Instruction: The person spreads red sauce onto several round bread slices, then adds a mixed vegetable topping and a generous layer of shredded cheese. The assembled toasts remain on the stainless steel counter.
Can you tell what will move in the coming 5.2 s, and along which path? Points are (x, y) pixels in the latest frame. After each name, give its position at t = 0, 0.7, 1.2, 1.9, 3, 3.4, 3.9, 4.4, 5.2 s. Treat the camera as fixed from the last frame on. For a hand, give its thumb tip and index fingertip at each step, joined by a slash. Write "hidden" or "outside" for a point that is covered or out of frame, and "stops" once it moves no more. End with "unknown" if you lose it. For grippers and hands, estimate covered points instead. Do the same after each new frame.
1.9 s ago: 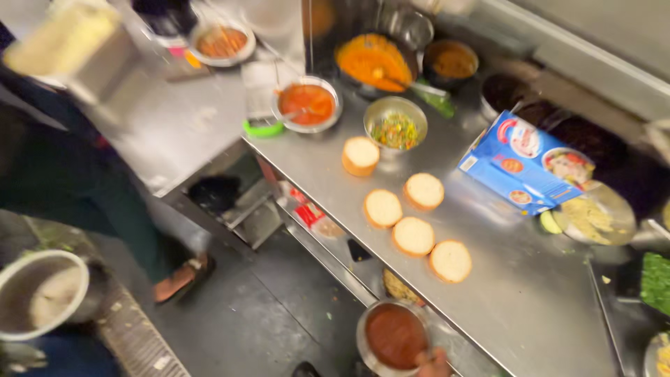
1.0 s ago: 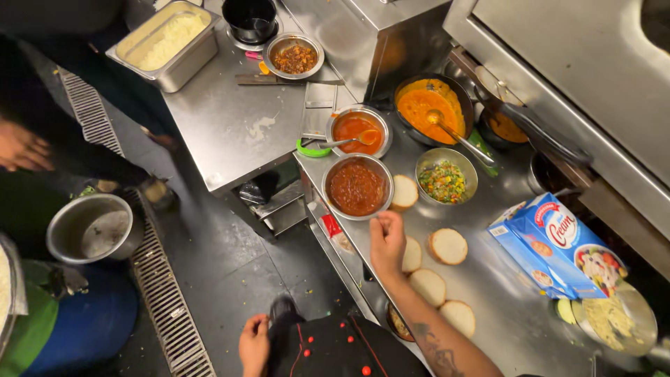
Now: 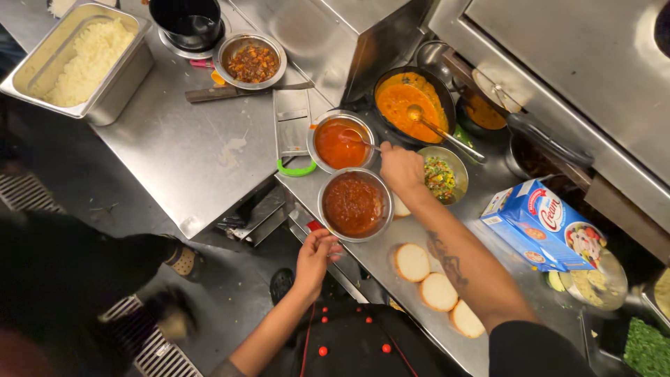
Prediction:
metal spoon: (361, 142) (376, 195) (394, 202) (381, 211) (403, 227) (390, 225) (390, 225) (391, 226) (455, 228)
round bread slice: (410, 262) (410, 262) (410, 262) (311, 259) (341, 210) (341, 214) (337, 214) (330, 219) (386, 254)
left hand: (329, 239)/(330, 232) (328, 198)/(329, 197) (385, 265)/(379, 245) (305, 254)/(312, 241) (300, 196)/(344, 187) (298, 198)/(339, 187) (305, 200)/(332, 193) (311, 214)/(325, 196) (360, 236)/(385, 234)
right hand: (387, 158)/(389, 156) (401, 220)/(395, 204) (407, 213)/(405, 206) (403, 213)/(399, 212) (433, 237)/(429, 231) (416, 229)/(410, 226) (424, 226)/(419, 223) (422, 226)/(418, 223) (492, 236)/(488, 233)

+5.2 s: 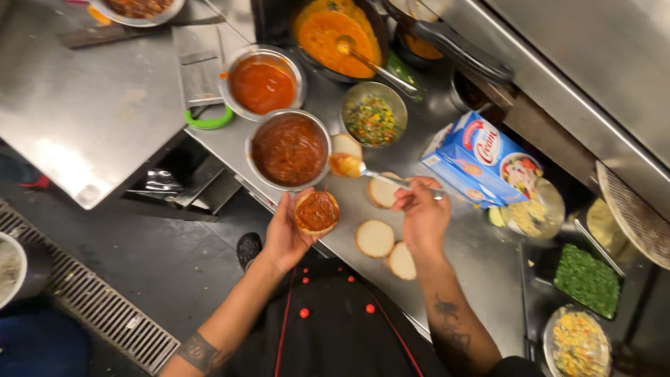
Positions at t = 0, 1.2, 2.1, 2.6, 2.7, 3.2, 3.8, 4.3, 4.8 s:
metal spoon: (382, 178) (333, 166) (327, 174) (320, 181) (319, 180) (335, 152) (335, 161) (320, 187) (340, 191)
round bread slice: (316, 212) (342, 221) stops
round bread slice: (375, 238) (245, 226) (261, 187) (258, 187) (261, 185) (244, 187) (260, 178) (268, 186) (278, 204)
left hand: (286, 195)/(314, 191) (244, 219)/(239, 203) (217, 178)/(256, 158) (218, 179)/(253, 160) (220, 179)/(254, 161) (216, 185)/(239, 170) (220, 175)/(252, 157) (228, 178)/(261, 163) (237, 200)/(267, 181)
right hand: (417, 183)/(414, 181) (353, 162)/(350, 162) (356, 180)/(351, 174) (349, 173)/(344, 172) (345, 174)/(341, 173) (358, 154)/(355, 151) (363, 161)/(359, 158) (346, 194)/(343, 185) (368, 188)/(364, 185)

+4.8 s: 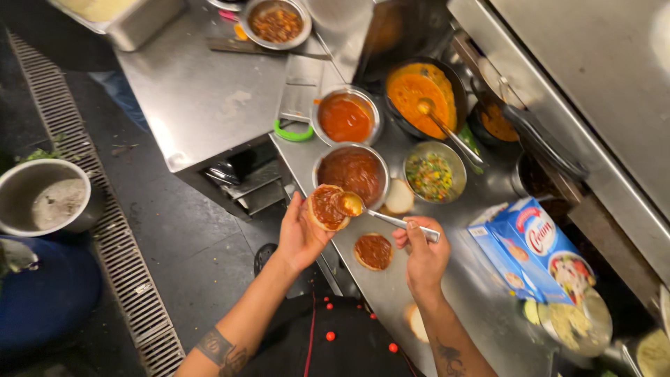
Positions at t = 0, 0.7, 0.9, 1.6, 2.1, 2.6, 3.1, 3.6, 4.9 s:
metal spoon: (385, 217) (517, 281) (540, 299) (387, 180) (401, 195) (393, 208) (383, 210) (382, 214) (479, 232)
round bread slice: (329, 207) (425, 272) (458, 280) (461, 272) stops
round bread slice: (415, 245) (415, 245) (415, 245) (365, 225) (331, 208) (348, 187) (337, 192) (329, 199) (381, 233)
left hand: (296, 192)/(326, 186) (419, 249)/(433, 250) (457, 259)/(460, 248) (338, 230)/(337, 208) (304, 188)/(333, 185) (310, 170)/(349, 167) (300, 174)/(334, 168) (295, 182)/(325, 175) (380, 211)/(395, 211)
right hand: (412, 222)/(408, 219) (555, 306)/(556, 303) (575, 325)/(577, 322) (404, 190)/(402, 185) (428, 198)/(424, 196) (409, 220)/(407, 212) (411, 212)/(407, 209) (407, 216)/(403, 213) (518, 257)/(517, 254)

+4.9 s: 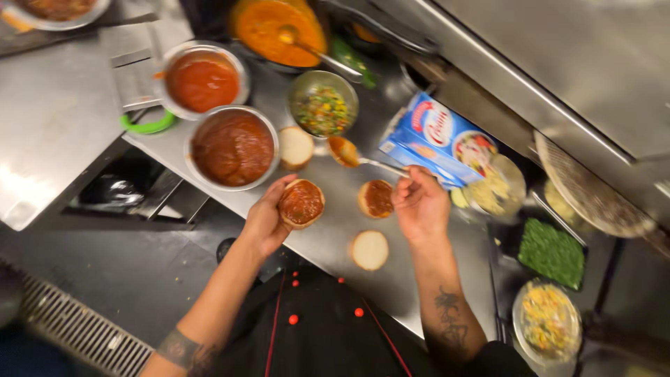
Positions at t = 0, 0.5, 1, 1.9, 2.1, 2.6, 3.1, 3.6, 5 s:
metal spoon: (377, 164) (445, 185) (281, 147) (308, 170) (307, 166) (284, 166) (257, 184) (279, 165) (280, 183)
round bread slice: (300, 202) (338, 198) stops
round bread slice: (370, 249) (370, 249) (306, 237) (226, 193) (234, 185) (229, 173) (234, 175) (231, 178) (225, 185)
left hand: (279, 186)/(295, 179) (373, 243)/(366, 225) (302, 255)/(305, 231) (196, 202)/(191, 192) (244, 207)/(182, 184) (182, 178)/(199, 154) (187, 180)/(208, 160) (186, 184)/(200, 160) (182, 191)/(195, 167)
right hand: (417, 173)/(416, 171) (481, 201)/(480, 199) (308, 147)/(304, 142) (327, 163)/(322, 163) (331, 164)/(325, 164) (315, 165)/(308, 162) (277, 190)/(274, 182) (310, 172)/(306, 166) (307, 174)/(303, 173)

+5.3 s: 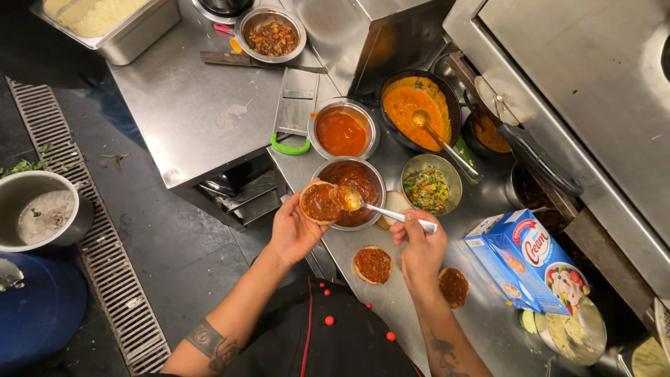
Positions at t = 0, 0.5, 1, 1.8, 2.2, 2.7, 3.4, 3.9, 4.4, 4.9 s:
metal spoon: (384, 212) (386, 207) (387, 209) (369, 215) (375, 214) (394, 213) (401, 217) (428, 227) (455, 234) (460, 202)
round bread slice: (321, 202) (321, 204) (321, 205) (322, 207) (321, 207) (319, 204) (320, 220) (338, 265) (426, 310) (423, 301)
left hand: (300, 194)/(319, 180) (298, 194)/(321, 183) (298, 194)/(320, 185) (300, 197)/(320, 184) (300, 196)/(320, 185) (297, 195)/(323, 189) (298, 200)/(328, 202) (320, 243)/(346, 246) (419, 285)/(425, 286) (403, 245)/(401, 224)
right hand: (411, 216)/(406, 213) (413, 209)/(408, 206) (414, 213)/(411, 210) (394, 215)/(388, 213) (401, 215)/(396, 213) (426, 219)/(421, 216) (426, 222)/(422, 219) (453, 238)/(449, 234) (475, 250)/(472, 243) (473, 208)/(467, 204)

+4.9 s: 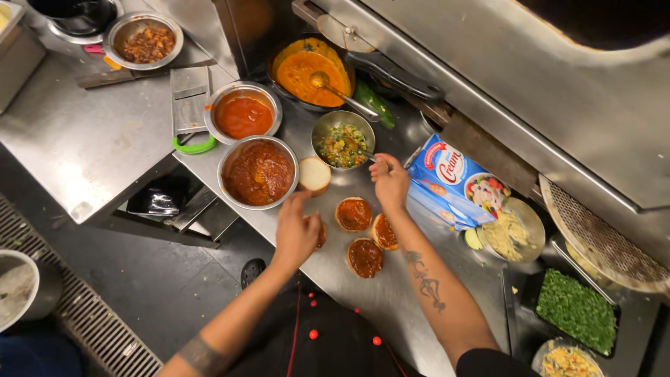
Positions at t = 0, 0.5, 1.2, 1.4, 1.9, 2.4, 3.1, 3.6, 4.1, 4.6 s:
round bread slice: (317, 234) (303, 236) (290, 200) (306, 157) (339, 140) (328, 149) (325, 154) (324, 156) (319, 163) (309, 234)
left hand: (317, 215)/(309, 195) (305, 255)/(281, 212) (267, 200)/(287, 184) (284, 154)/(298, 136) (305, 116)/(335, 118) (306, 125)/(329, 129) (302, 127)/(327, 132) (299, 130)/(324, 135) (293, 137)/(321, 141) (296, 214)/(304, 213)
right hand: (380, 157)/(376, 155) (384, 168)/(380, 168) (389, 166)/(385, 165) (398, 165)/(393, 163) (383, 168)/(382, 163) (399, 165)/(394, 161) (398, 167)/(394, 166) (399, 172)/(394, 170) (398, 172)/(394, 171) (386, 160)/(383, 158)

